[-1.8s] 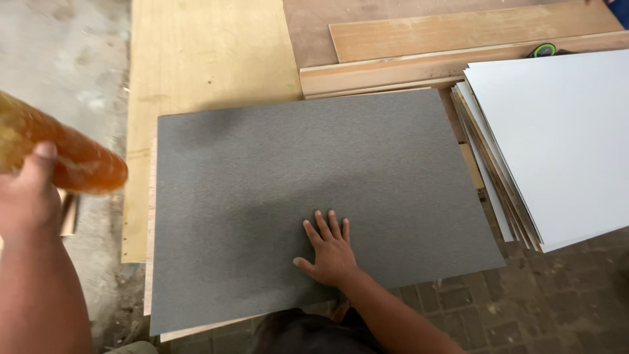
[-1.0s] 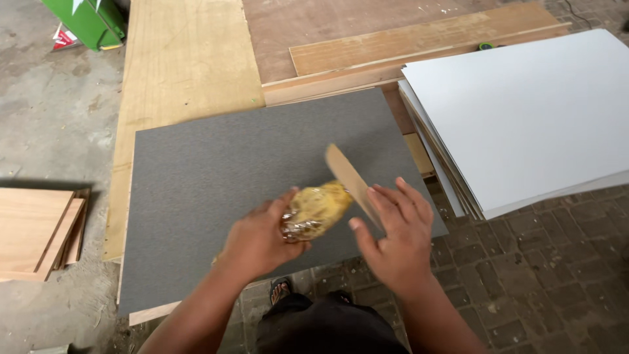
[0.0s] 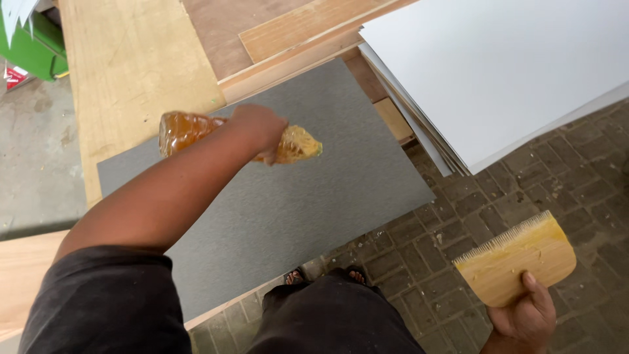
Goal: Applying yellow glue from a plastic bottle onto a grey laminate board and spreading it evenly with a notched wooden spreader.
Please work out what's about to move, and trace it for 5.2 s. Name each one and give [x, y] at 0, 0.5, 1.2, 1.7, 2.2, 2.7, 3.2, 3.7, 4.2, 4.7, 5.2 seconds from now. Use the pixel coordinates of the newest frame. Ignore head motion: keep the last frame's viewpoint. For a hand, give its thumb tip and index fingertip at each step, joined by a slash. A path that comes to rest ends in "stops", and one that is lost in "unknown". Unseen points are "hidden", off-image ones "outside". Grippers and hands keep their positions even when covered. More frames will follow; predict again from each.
plastic bottle of yellow glue: [236, 136] [260, 105] [175, 219] [151, 208] [120, 224] [133, 226] [128, 231] stops
notched wooden spreader: [516, 260] [506, 269] [353, 197] [241, 209] [326, 130] [376, 196] [374, 198] [324, 111] [310, 76] [324, 68] [325, 71]
left hand: [268, 169]/[282, 127] [294, 130]/[301, 102] [193, 227]/[187, 191] [157, 223]/[138, 198] [164, 231]/[124, 234] [143, 234]/[113, 236] [216, 260]/[176, 255] [299, 265]/[293, 241] [295, 270]/[291, 239] stops
right hand: [529, 276]/[537, 245] [515, 284]/[527, 259] [357, 201]/[356, 184] [251, 216]/[256, 211] [337, 133]/[330, 130] [397, 206]/[376, 200] [395, 206]/[373, 193] [344, 113]/[327, 110] [331, 76]/[314, 74] [344, 72]/[327, 67] [344, 73]/[328, 69]

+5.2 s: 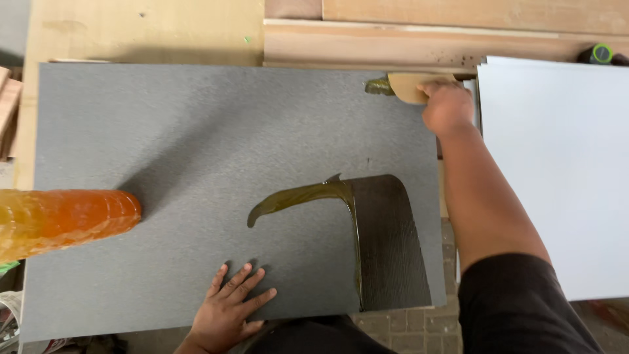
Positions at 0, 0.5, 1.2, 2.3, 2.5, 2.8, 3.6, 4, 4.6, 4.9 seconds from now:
notched wooden spreader: [417, 87] [414, 138] [430, 287] [408, 272] [419, 250] [446, 304] [390, 119] [383, 90] [382, 94] [381, 170]
left hand: [262, 323]/[274, 292] [264, 325]/[276, 293] [263, 319]/[274, 298] [261, 324]/[270, 305] stops
right hand: [438, 108]/[421, 85] [455, 152]/[426, 140] [458, 316]/[438, 294] [437, 288]/[420, 274] [439, 272]/[421, 256] [476, 331]/[448, 308] [419, 133]/[398, 116] [418, 110]/[395, 89] [413, 119]/[390, 96] [425, 186]/[393, 174]

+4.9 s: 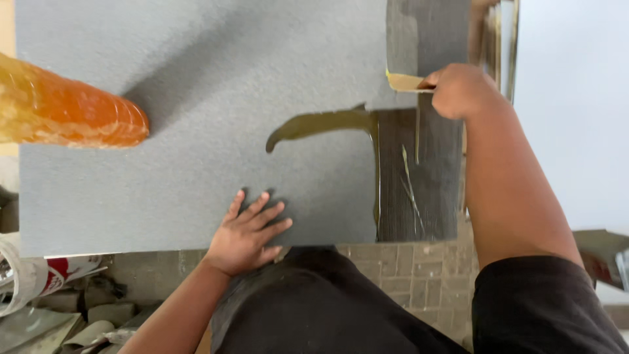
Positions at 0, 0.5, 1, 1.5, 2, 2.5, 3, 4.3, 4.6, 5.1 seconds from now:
notched wooden spreader: [409, 83] [406, 252] [408, 71] outside [362, 6] [361, 204] [362, 186] [316, 89] [325, 222] [354, 237]
left hand: [279, 248]/[290, 222] [278, 240]/[285, 218] [251, 253]/[238, 197] [237, 250]/[233, 196] [235, 251]/[232, 196] [234, 248]/[233, 197] [237, 248]/[233, 197] [233, 253]/[232, 200] [227, 253]/[230, 199] [108, 198]/outside
right hand: [457, 96]/[419, 90] [431, 280]/[411, 258] [443, 107]/[418, 72] [400, 18]/outside [395, 26]/[377, 5] [385, 226]/[370, 210] [393, 215]/[370, 187] [346, 108]/[333, 92] [343, 248]/[332, 228] [378, 273]/[360, 240]

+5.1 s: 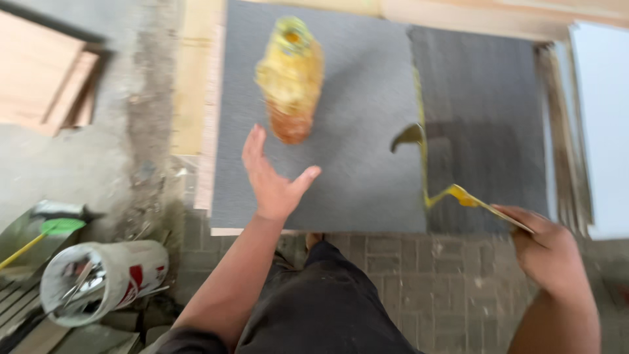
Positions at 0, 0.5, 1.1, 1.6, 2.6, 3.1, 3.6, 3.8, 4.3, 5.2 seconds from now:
plastic bottle of yellow glue: [291, 83] [226, 52] [150, 42] stops
notched wooden spreader: [491, 208] [466, 142] [447, 148] [453, 53] [356, 18] [231, 9] outside [422, 46] [405, 76] outside
left hand: [317, 168]/[261, 131] [261, 78]/[205, 58] [184, 58]/[118, 32] [193, 108]/[170, 101] [237, 146]/[216, 134] [237, 143]/[219, 132] [238, 143]/[219, 128] [235, 143]/[215, 131] [236, 145]/[215, 135] [226, 159]/[214, 139]
right hand: [522, 234]/[498, 211] [486, 154]/[473, 146] [467, 166]/[459, 150] [474, 77]/[462, 58] [361, 10]/[355, 14] outside outside [432, 61]/[436, 62] [403, 64]/[411, 60] outside

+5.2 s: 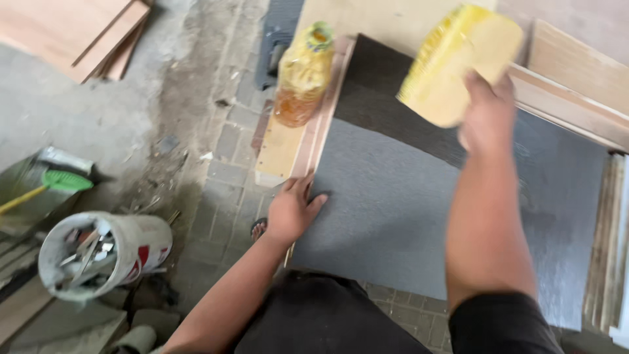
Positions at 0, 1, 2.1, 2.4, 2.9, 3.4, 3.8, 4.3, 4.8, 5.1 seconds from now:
notched wooden spreader: [458, 65] [486, 179] [384, 130] [540, 187] [489, 171] [355, 149] [508, 171] [519, 192] [512, 300] [529, 321]
grey laminate board: [442, 192] [460, 195] [476, 192] [487, 202] [487, 202] [487, 202] [499, 202] [511, 210] [498, 222] [498, 219]
left hand: [323, 198]/[313, 172] [314, 222]/[303, 205] [331, 236]/[327, 221] [331, 235]/[327, 220] [330, 237]/[324, 225] [326, 237]/[321, 223] [332, 269]/[312, 268] [333, 265]/[311, 257] [328, 264]/[310, 248] [332, 264]/[318, 249]
right hand: [468, 73]/[475, 54] [490, 172]/[500, 160] [392, 134]/[393, 121] [545, 202]/[542, 187] [488, 160]/[495, 153] [352, 151]/[351, 139] [521, 184]/[513, 172] [551, 223]/[522, 192] [537, 331]/[508, 299] outside/[534, 328]

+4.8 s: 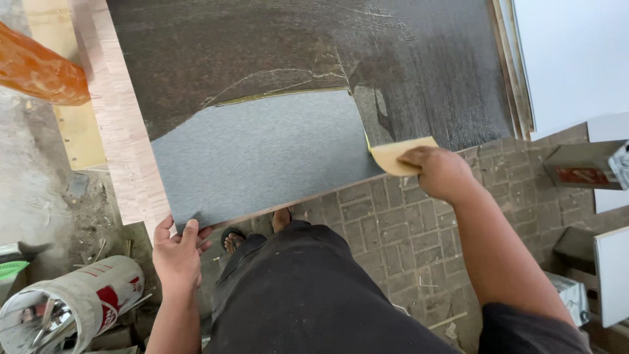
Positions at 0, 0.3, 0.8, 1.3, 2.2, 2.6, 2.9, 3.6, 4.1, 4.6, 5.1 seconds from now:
notched wooden spreader: [401, 156] [411, 169] [397, 107] [307, 76] [300, 97] [311, 110] [342, 193] [350, 87] [183, 121] [171, 80] [368, 107]
grey laminate board: [319, 84] [313, 81] [300, 81] [295, 87] [305, 80] [306, 87] [292, 89] [277, 82] [279, 92] [289, 89] [308, 83]
left hand: [191, 222]/[173, 216] [191, 220]/[178, 213] [183, 226]/[169, 221] [187, 224]/[177, 217] [194, 219]/[180, 213] [194, 222]/[183, 215] [184, 224]/[174, 216] [189, 223]/[182, 213] [186, 224]/[179, 213] [189, 225]/[182, 215] [221, 230]/[224, 231]
right hand: [429, 173]/[400, 158] [444, 189]/[420, 173] [414, 118]/[416, 103] [334, 95]/[329, 90] [320, 117]/[301, 103] [341, 121]/[321, 111] [367, 205]/[342, 197] [358, 99]/[364, 78] [166, 117]/[176, 88] [176, 78]/[178, 51] [382, 114]/[392, 85]

